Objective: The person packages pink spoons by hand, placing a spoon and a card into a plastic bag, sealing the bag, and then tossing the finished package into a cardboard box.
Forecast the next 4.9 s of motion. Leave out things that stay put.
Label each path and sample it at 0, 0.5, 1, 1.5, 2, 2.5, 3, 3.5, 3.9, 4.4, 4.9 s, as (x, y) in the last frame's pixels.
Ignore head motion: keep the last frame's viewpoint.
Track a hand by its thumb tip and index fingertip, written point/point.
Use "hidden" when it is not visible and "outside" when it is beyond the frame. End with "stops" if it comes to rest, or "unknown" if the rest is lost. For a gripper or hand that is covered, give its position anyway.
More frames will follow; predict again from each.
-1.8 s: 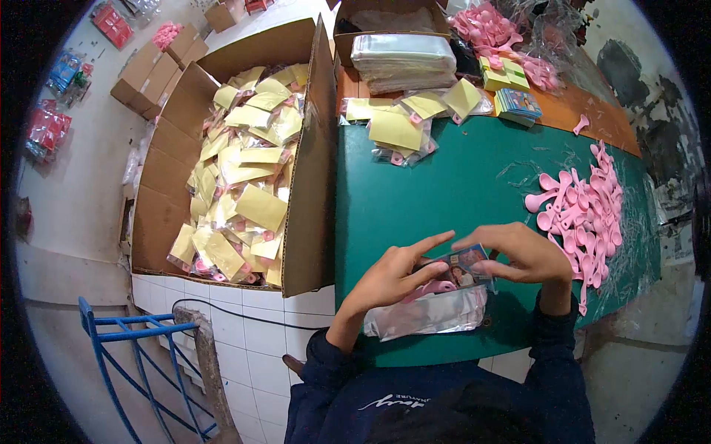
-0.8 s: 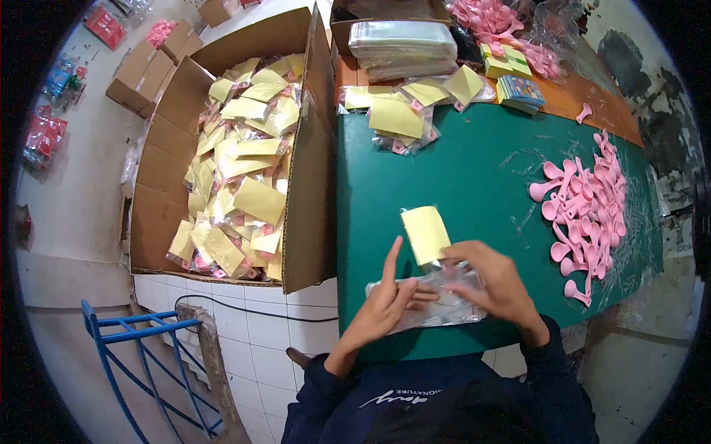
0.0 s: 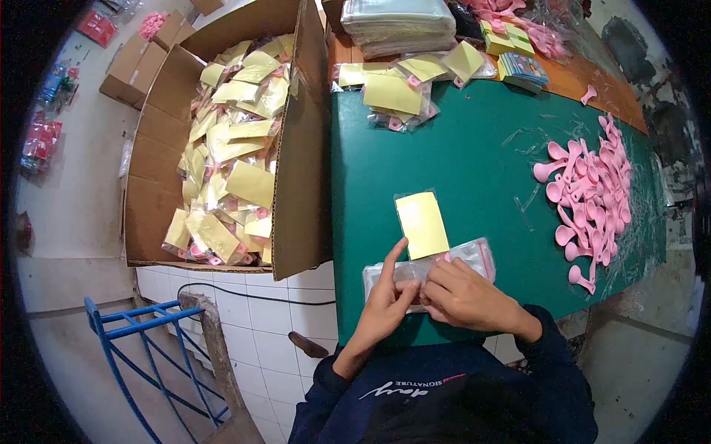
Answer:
clear bag with pink spoon and card: (423, 231) (423, 231) (422, 232) (424, 237) (422, 236) (422, 236) (394, 157) stops
pink plastic spoon: (549, 169) (549, 169) (549, 169) (549, 169) (549, 169) (549, 169) (545, 172) (548, 170) (524, 201) (493, 245) (473, 255)
clear plastic bag: hidden hidden hidden hidden hidden hidden (445, 279) (441, 282) (441, 280) (430, 287) (437, 279)
left hand: (417, 282)/(400, 240) (411, 276)/(404, 242) (411, 282)/(425, 279) (419, 285)/(414, 277) (417, 273)/(409, 263) (415, 274)/(412, 244) (452, 253)/(448, 236) (452, 258)/(450, 250) (450, 259)/(452, 250) (444, 267)/(438, 244) (449, 262)/(448, 230)
right hand: (429, 308)/(430, 293) (522, 269)/(523, 254) (455, 278)/(455, 244) (455, 275)/(456, 266) (454, 250)/(460, 249) (459, 256)/(454, 236) (555, 170)/(551, 160) (565, 167)/(562, 158) (539, 211)/(533, 194) (513, 253)/(501, 233) (501, 259)/(485, 246)

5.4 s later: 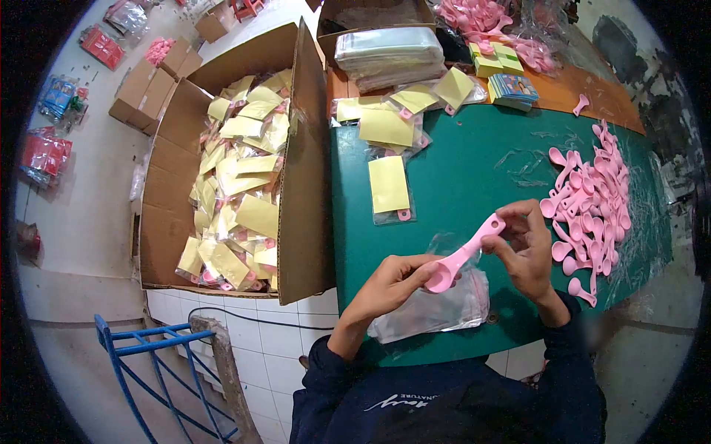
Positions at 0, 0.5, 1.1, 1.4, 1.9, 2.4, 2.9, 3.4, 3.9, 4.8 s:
pink plastic spoon: (463, 254) (424, 259) (414, 252) (418, 260) (415, 257) (422, 270) (429, 278) (434, 273) (445, 270) hidden
clear plastic bag: (435, 283) (431, 246) (428, 230) (432, 236) (426, 246) (434, 261) (444, 267) (448, 259) (454, 262) (425, 266)
picture card with yellow back: (513, 87) (513, 87) (514, 85) (515, 86) (477, 196) (474, 241) (465, 259) (453, 254) (447, 257) (422, 259)
left hand: (437, 266)/(449, 266) (427, 236)/(444, 237) (413, 223)/(435, 218) (424, 226)/(444, 222) (426, 219)/(443, 221) (434, 240)/(439, 252) (440, 258)/(446, 246) (419, 275)/(422, 235) (404, 281)/(405, 245) (410, 323)/(400, 286)
right hand: (481, 243)/(495, 217) (468, 260)/(454, 229) (529, 76)/(538, 80) (531, 78)/(537, 80) (499, 182)/(501, 167) (503, 229)/(503, 219) (493, 255)/(492, 239) (469, 250)/(482, 241) (469, 258)/(484, 249) (428, 334)/(430, 321)

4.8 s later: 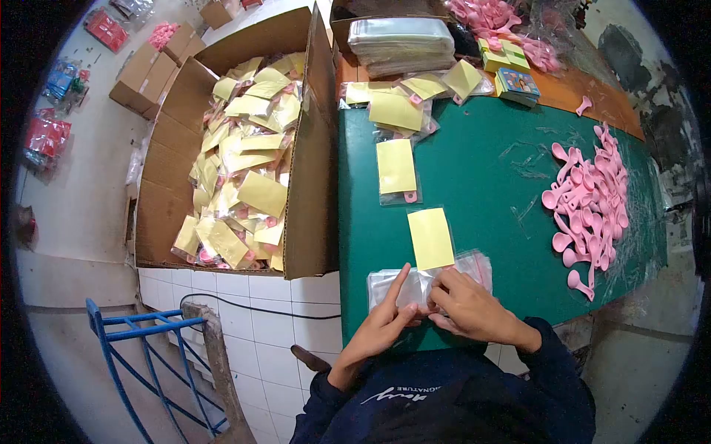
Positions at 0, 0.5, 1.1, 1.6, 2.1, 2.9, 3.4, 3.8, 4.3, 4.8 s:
pink plastic spoon: hidden hidden (442, 270) (452, 275) (454, 277) (431, 220) (377, 187) stops
clear plastic bag: (432, 246) (433, 247) (429, 247) (434, 254) (435, 251) (414, 194) (367, 161) stops
picture card with yellow back: (430, 239) (431, 239) (427, 239) (433, 245) (433, 246) (412, 188) (367, 156) stops
pink plastic spoon: hidden hidden hidden hidden hidden hidden (559, 180) (496, 238) (477, 246) (469, 249)
clear plastic bag: hidden hidden hidden hidden hidden (436, 286) (431, 293) (429, 288) (430, 282) (439, 269)
left hand: (415, 305)/(405, 267) (430, 295)/(417, 258) (421, 291)/(432, 284) (420, 298)/(423, 288) (431, 289)/(423, 284) (406, 223)/(400, 195) (445, 269)/(439, 256) (448, 261)/(440, 250) (442, 257)/(441, 237) (449, 245)/(454, 231)
right hand: (434, 316)/(436, 303) (442, 320)/(443, 310) (574, 160)/(571, 142) (458, 289)/(460, 277) (461, 272)/(462, 272) (530, 223)/(527, 209) (559, 192)/(554, 180) (515, 247)/(509, 226) (506, 238)/(502, 233) (484, 241)/(491, 217)

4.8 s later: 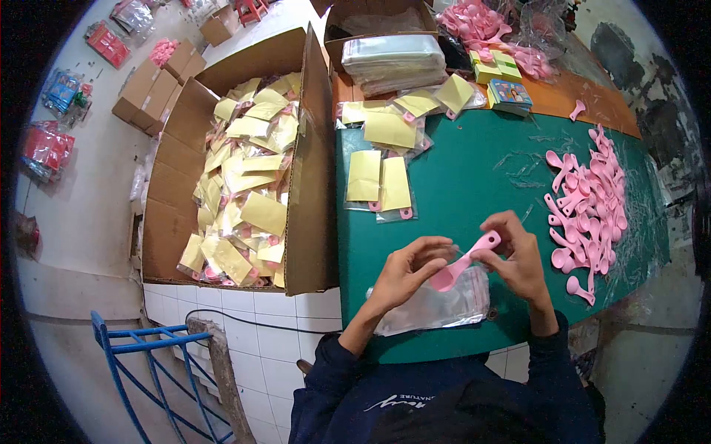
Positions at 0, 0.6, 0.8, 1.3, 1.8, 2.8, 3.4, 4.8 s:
pink plastic spoon: (462, 262) (433, 262) (426, 262) (420, 258) (432, 262) (454, 260) (438, 284) (444, 298)
clear plastic bag: (433, 283) (438, 249) (439, 232) (432, 232) (448, 250) (459, 259) (424, 263) (429, 279)
picture card with yellow back: (511, 92) (511, 92) (511, 91) (484, 135) (477, 240) (453, 251) (421, 257) (426, 268)
left hand: (443, 259)/(447, 245) (430, 231)/(446, 232) (414, 228)/(434, 227) (415, 219)/(432, 219) (439, 237)/(445, 224) (414, 277)/(401, 241) (413, 322)/(403, 284) (420, 323)/(421, 308)
right hand: (476, 254)/(483, 230) (497, 260)/(454, 233) (516, 79)/(523, 82) (505, 126)/(504, 118) (501, 232)/(498, 217) (480, 262)/(487, 252) (427, 331)/(428, 316) (454, 312)/(456, 301)

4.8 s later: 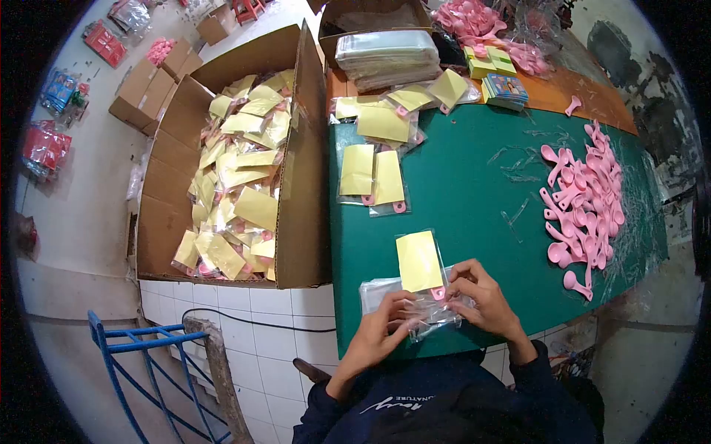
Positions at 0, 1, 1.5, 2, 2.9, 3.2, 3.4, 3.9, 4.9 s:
clear bag with pink spoon and card: (388, 182) (388, 182) (393, 167) hidden hidden hidden hidden hidden hidden
clear plastic bag: (357, 174) (357, 174) (357, 158) hidden hidden hidden hidden hidden hidden
picture card with yellow back: (357, 170) (357, 170) (357, 154) hidden hidden hidden hidden hidden hidden
pink plastic spoon: (438, 292) (441, 299) (400, 204) hidden hidden hidden hidden hidden hidden
clear plastic bag: (422, 272) (421, 273) (380, 183) hidden hidden hidden hidden hidden hidden
picture card with yellow back: (419, 261) (419, 266) (378, 178) hidden hidden hidden hidden hidden hidden
bunch of yellow spoon packages: (397, 114) (397, 114) (397, 114) (405, 133) (414, 119) (409, 124) (392, 142) (207, 91) (248, 107)
left hand: (413, 318)/(415, 302) (413, 304)/(408, 280) (368, 191)/(354, 174) (385, 159)/(369, 138) (399, 108)/(357, 110) (409, 125)/(362, 113) (384, 153)/(344, 127) (147, 105)/(166, 113) (375, 330)/(347, 300)
right hand: (448, 306)/(451, 295) (445, 291)/(443, 270) (388, 183)/(411, 152) (413, 138)/(410, 122) (423, 104)/(418, 106) (416, 107)/(422, 92) (412, 109)/(396, 79) (358, 125)/(357, 98) (582, 253)/(610, 209)

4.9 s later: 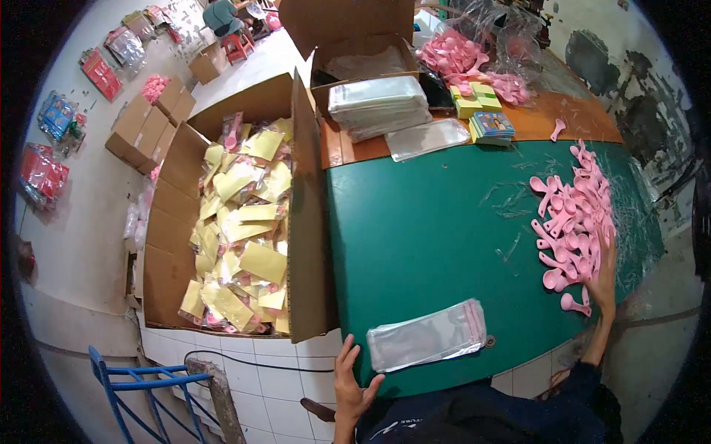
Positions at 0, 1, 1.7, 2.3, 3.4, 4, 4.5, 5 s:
pile of pink spoons: (575, 222) (543, 199) (553, 199) stops
pink plastic spoon: hidden (537, 214) (532, 217) (479, 291) (458, 243) (427, 255) (407, 242) (405, 251)
clear plastic bag: (428, 335) (428, 335) (439, 333) (430, 331) (434, 280) (436, 247) (416, 212) (413, 238)
picture card with yellow back: (494, 123) (494, 123) (494, 123) (494, 123) (494, 123) (494, 123) (493, 123) (454, 207)
left hand: (385, 371)/(357, 347) (387, 363)/(365, 341) (447, 324)/(445, 307) (443, 306)/(444, 301) (431, 268)/(422, 248) (432, 208)/(448, 217) (396, 195)/(418, 200) (409, 213)/(420, 221)
right hand: (575, 277)/(599, 229) (592, 198)/(575, 182) (520, 239)/(525, 230) (483, 295)/(478, 284) (469, 222)/(478, 198) (479, 247)/(458, 228) (503, 111)/(512, 116) (474, 202)/(472, 190)

